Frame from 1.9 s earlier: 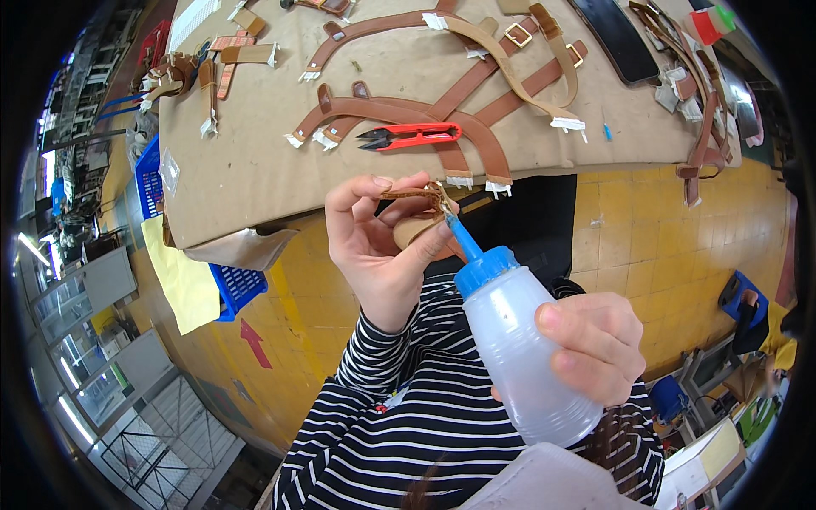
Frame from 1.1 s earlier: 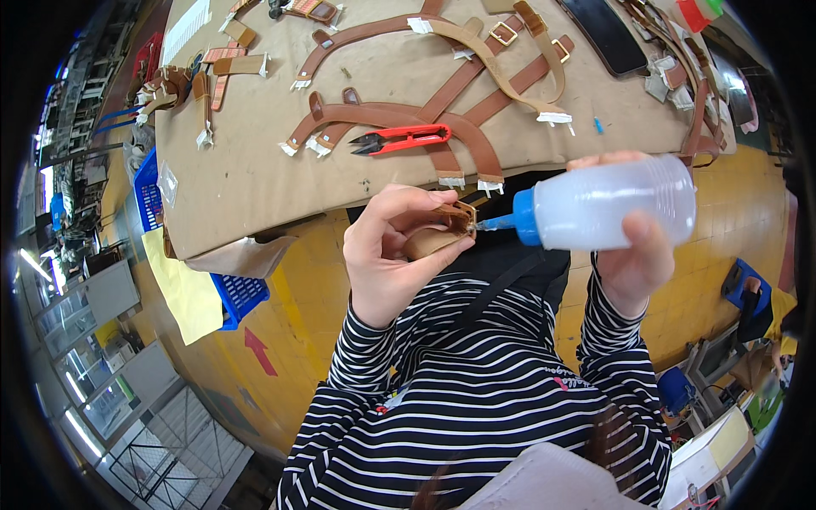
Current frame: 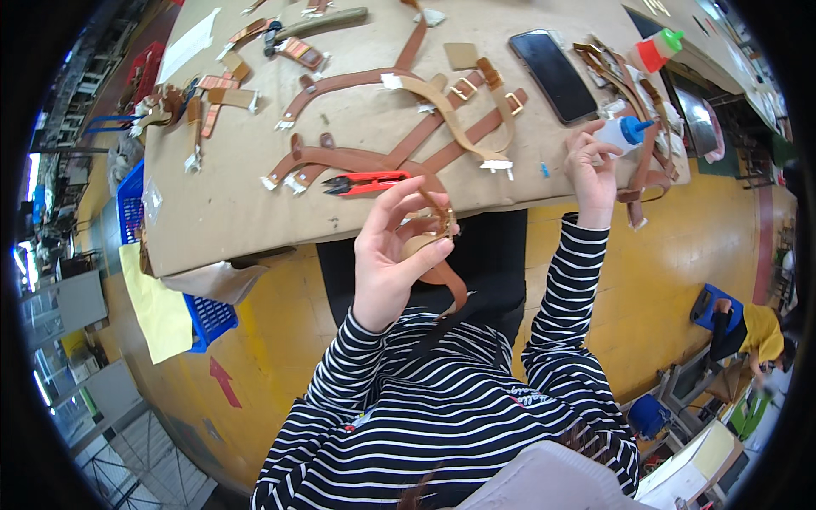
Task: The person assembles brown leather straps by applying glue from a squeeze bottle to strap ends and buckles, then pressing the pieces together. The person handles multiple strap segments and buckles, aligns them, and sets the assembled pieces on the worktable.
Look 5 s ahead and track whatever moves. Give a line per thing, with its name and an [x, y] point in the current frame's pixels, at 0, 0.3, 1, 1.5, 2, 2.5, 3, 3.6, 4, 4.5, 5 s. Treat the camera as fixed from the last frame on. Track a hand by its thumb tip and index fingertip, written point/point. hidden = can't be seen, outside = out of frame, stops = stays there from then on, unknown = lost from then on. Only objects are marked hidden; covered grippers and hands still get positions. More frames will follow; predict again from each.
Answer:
brown leather strap with gold buckle: [436, 255] [426, 251] [424, 255] [426, 254] [424, 258] [420, 260] [418, 263] [424, 256] [428, 257] stops
small blue-headed pin: [544, 170] [544, 170] [504, 206] [458, 247] [428, 256] [422, 260] [419, 263] [439, 263] [440, 266] [450, 265] [462, 270]
left hand: [449, 248]/[420, 180] [437, 245]/[409, 172] [441, 257]/[426, 204] [412, 252]/[398, 226] [407, 258]/[389, 245] [404, 262]/[390, 253] [405, 266]/[391, 251] [428, 280]/[416, 229] [432, 284]/[424, 232] [438, 283]/[435, 233] [434, 281]/[421, 230]
right hand: [618, 144]/[596, 121] [607, 173]/[593, 159] [543, 171]/[549, 166] [470, 259]/[481, 243] [439, 278]/[446, 262] [440, 281]/[441, 266] [440, 284]/[441, 266] [455, 268]/[454, 257] [455, 270]/[454, 259] [461, 267]/[461, 259] [479, 280]/[483, 269]

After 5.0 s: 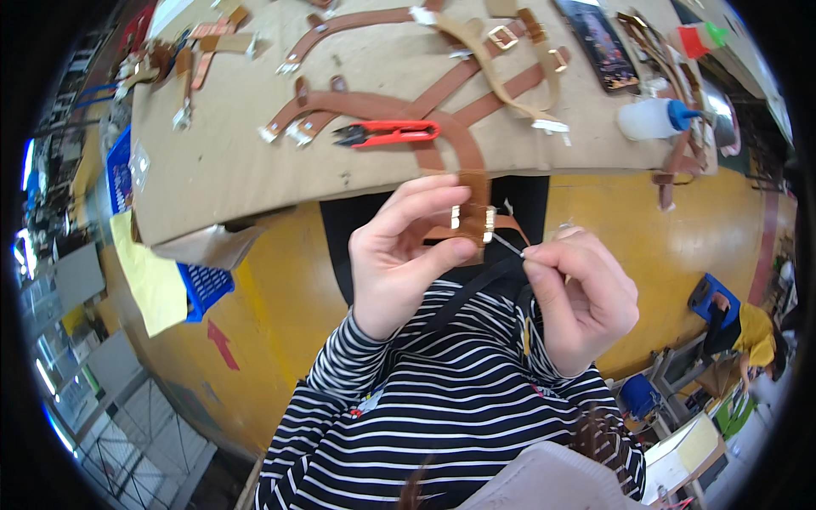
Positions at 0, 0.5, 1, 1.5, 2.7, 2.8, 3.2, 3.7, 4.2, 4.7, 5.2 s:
brown leather strap with gold buckle: [472, 227] [473, 222] [481, 234] [471, 239] [216, 242] [214, 247] [220, 250] [218, 251] [221, 247] [127, 239] [140, 222]
small blue-headed pin: [514, 249] [566, 257] [512, 248] [493, 246] [744, 130] [734, 118] [719, 102] [716, 108] [706, 113] [716, 117] [716, 117]
left hand: [470, 255]/[459, 193] [457, 236]/[448, 184] [464, 239]/[447, 177] [459, 248]/[444, 197] [138, 269]/[98, 224] [128, 275]/[90, 235] [137, 281]/[99, 237] [138, 273]/[105, 234] [139, 272]/[104, 232] [61, 268]/[37, 251] [83, 226]/[56, 209]
right hand: [526, 259]/[535, 247] [554, 270]/[587, 254] [521, 262]/[534, 252] [506, 260]/[514, 248] [747, 155]/[749, 139] [742, 144]/[742, 126] [730, 134]/[727, 113] [730, 136]/[727, 114] [717, 131]/[715, 104] [640, 135]/[645, 113] [585, 121]/[585, 115]

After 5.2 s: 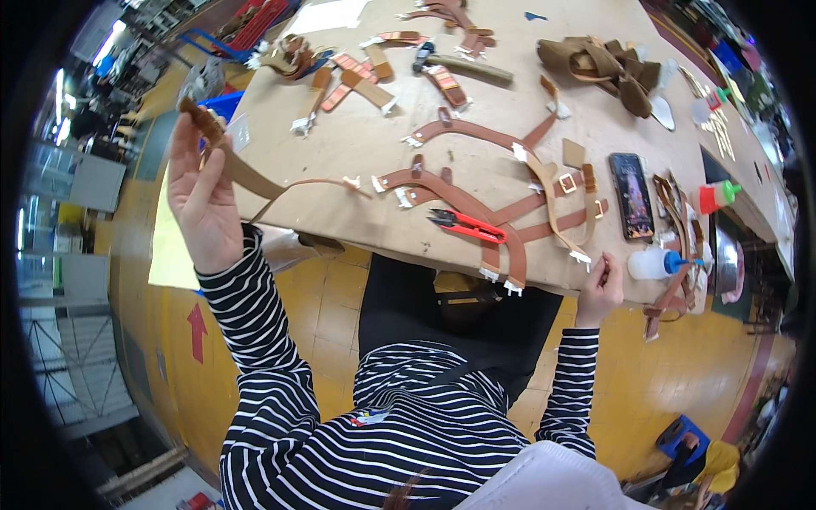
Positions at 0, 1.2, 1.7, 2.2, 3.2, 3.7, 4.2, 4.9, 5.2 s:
brown leather strap with gold buckle: [265, 187] [383, 236] [311, 252] [427, 341] [506, 287] [477, 379] [417, 358] [515, 334] [545, 311]
brown leather strap with tan underside: [551, 201] [551, 201] [551, 201] [551, 201] [551, 201] [551, 201] [551, 201] [646, 303] [635, 333]
left hand: [214, 150]/[189, 113] [231, 157]/[223, 59] [192, 150]/[220, 76] [436, 240]/[470, 200] [439, 245]/[511, 259] [390, 335]/[426, 327] [365, 332]/[399, 317] [502, 340]/[519, 334] [521, 320]/[545, 309]
right hand: [604, 257]/[605, 253] [604, 256]/[607, 250] [614, 277]/[620, 271] [447, 357]/[446, 343] [566, 306]/[569, 293] [521, 392]/[536, 375] [576, 269]/[598, 255] [673, 326]/[679, 291] [634, 352]/[662, 325]

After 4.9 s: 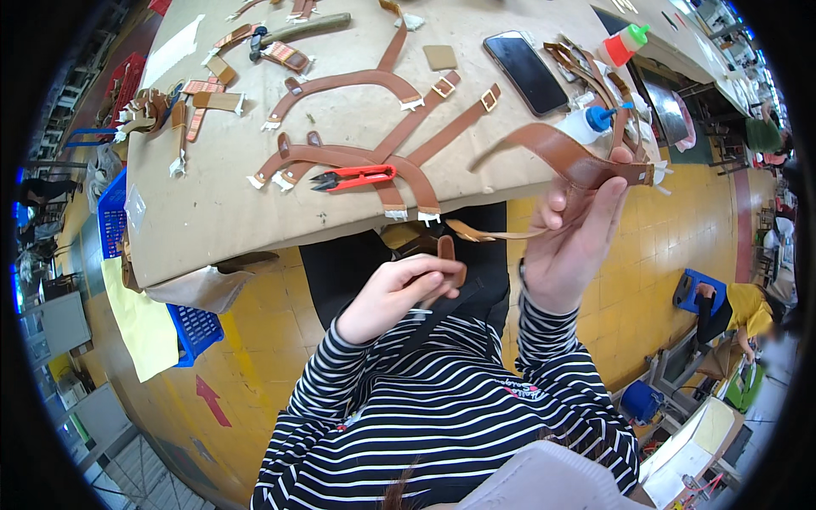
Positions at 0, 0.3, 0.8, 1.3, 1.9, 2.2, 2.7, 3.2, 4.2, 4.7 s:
brown leather strap with gold buckle: [449, 265] [468, 228] [418, 232] [425, 265] [408, 295] [483, 329] [696, 140] [580, 64] stops
brown leather strap with tan underside: [576, 172] [563, 212] [497, 280] [461, 277] [455, 276] [530, 313] [710, 158] [594, 76] stops
left hand: [440, 278]/[458, 263] [442, 250]/[470, 226] [383, 269]/[387, 266] [397, 292]/[397, 288] [394, 317]/[398, 296] [419, 344]/[429, 272] [391, 276]/[401, 256] [379, 292]/[387, 271] [282, 207]/[277, 190] [232, 200]/[223, 191]
right hand: [624, 185]/[613, 143] [583, 236]/[605, 189] [421, 319]/[507, 295] [430, 294]/[467, 281] [433, 310]/[449, 270] [527, 359]/[570, 310] [701, 167]/[715, 129] [607, 71]/[621, 54] [509, 476]/[479, 473] [509, 492]/[484, 487]

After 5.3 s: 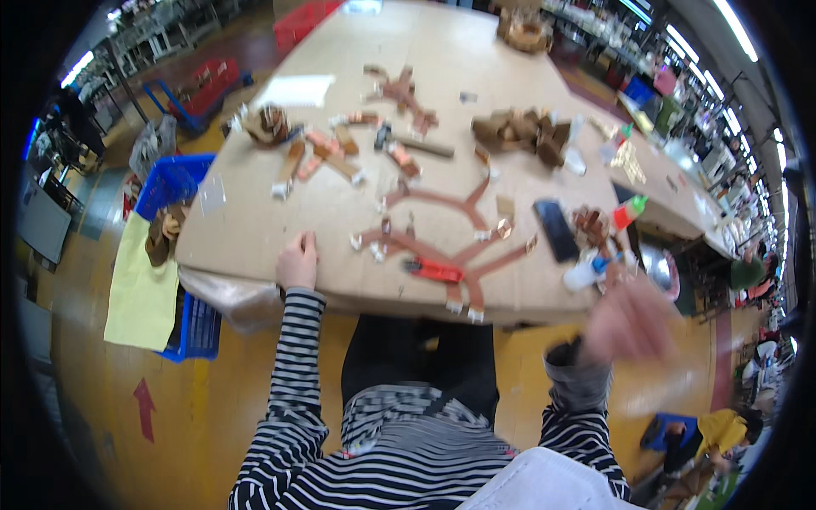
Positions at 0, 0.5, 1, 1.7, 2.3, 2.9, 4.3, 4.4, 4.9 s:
red thread snips: [433, 270] [433, 270] [429, 273] [502, 188] [503, 191] [503, 194] [434, 118] stops
left hand: [310, 234]/[311, 240] [319, 240]/[314, 243] [314, 242]/[312, 247] [303, 226]/[300, 232] [315, 214]/[304, 194] stops
right hand: [626, 327]/[628, 303] [489, 277]/[487, 273] [436, 289]/[438, 265] [504, 192]/[513, 179] [461, 131]/[464, 128] [504, 200]/[507, 192] [435, 122]/[436, 113] stops

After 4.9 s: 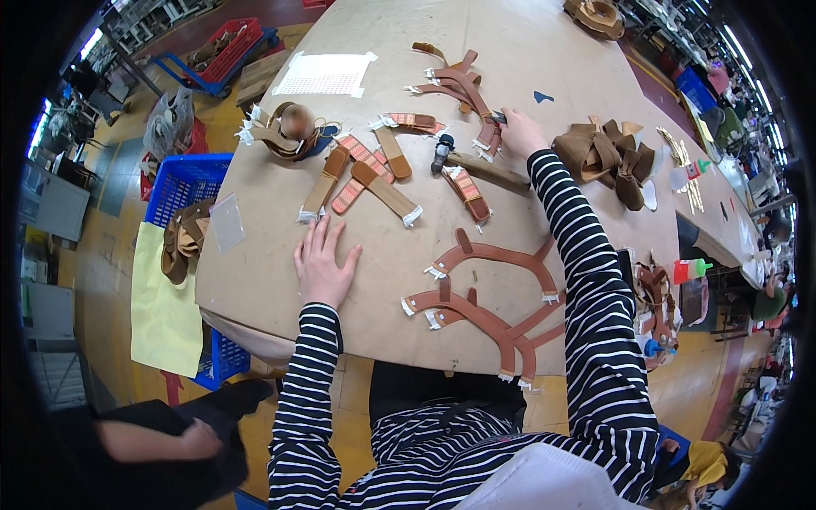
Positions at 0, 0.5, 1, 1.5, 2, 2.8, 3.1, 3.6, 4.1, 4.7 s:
red thread snips: [502, 119] [496, 116] [501, 116] [506, 116] [496, 112] [521, 120] [531, 123] stops
right hand: [504, 125]/[504, 111] [497, 119]/[500, 108] [484, 139]/[491, 134] [494, 124]/[495, 117] [495, 120]/[496, 109] [508, 109]/[512, 91] [491, 112]/[490, 113] [519, 65]/[512, 63] [391, 107]/[383, 96] [492, 79]/[495, 68]

